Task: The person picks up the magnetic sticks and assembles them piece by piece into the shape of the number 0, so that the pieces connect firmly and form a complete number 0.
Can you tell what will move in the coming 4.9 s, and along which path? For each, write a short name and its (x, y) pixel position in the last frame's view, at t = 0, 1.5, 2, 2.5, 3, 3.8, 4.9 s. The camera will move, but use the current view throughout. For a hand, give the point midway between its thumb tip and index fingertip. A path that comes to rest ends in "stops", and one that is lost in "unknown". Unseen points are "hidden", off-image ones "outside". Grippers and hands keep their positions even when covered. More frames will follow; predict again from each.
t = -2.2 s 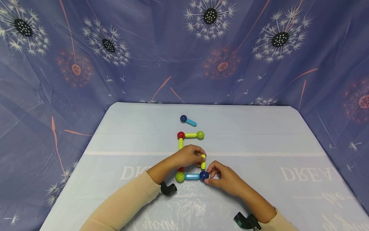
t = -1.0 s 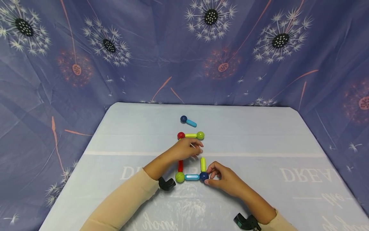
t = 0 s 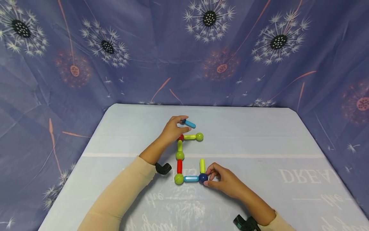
dark blue magnetic ball: (183, 121) (182, 124) (182, 125) (177, 119) (185, 122) (196, 143) (201, 155)
left hand: (190, 123) (189, 126) (187, 128) (185, 122) (188, 122) (199, 145) (203, 156)

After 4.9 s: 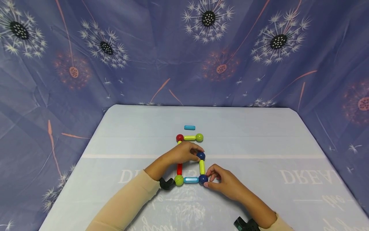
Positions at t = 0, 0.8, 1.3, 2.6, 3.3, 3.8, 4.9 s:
light blue magnetic stick: (190, 128) (190, 128) (190, 128) (190, 127) (190, 128) (190, 124) (199, 145)
left hand: (203, 157) (202, 154) (198, 141) (192, 127) (191, 130) (192, 126) (200, 144)

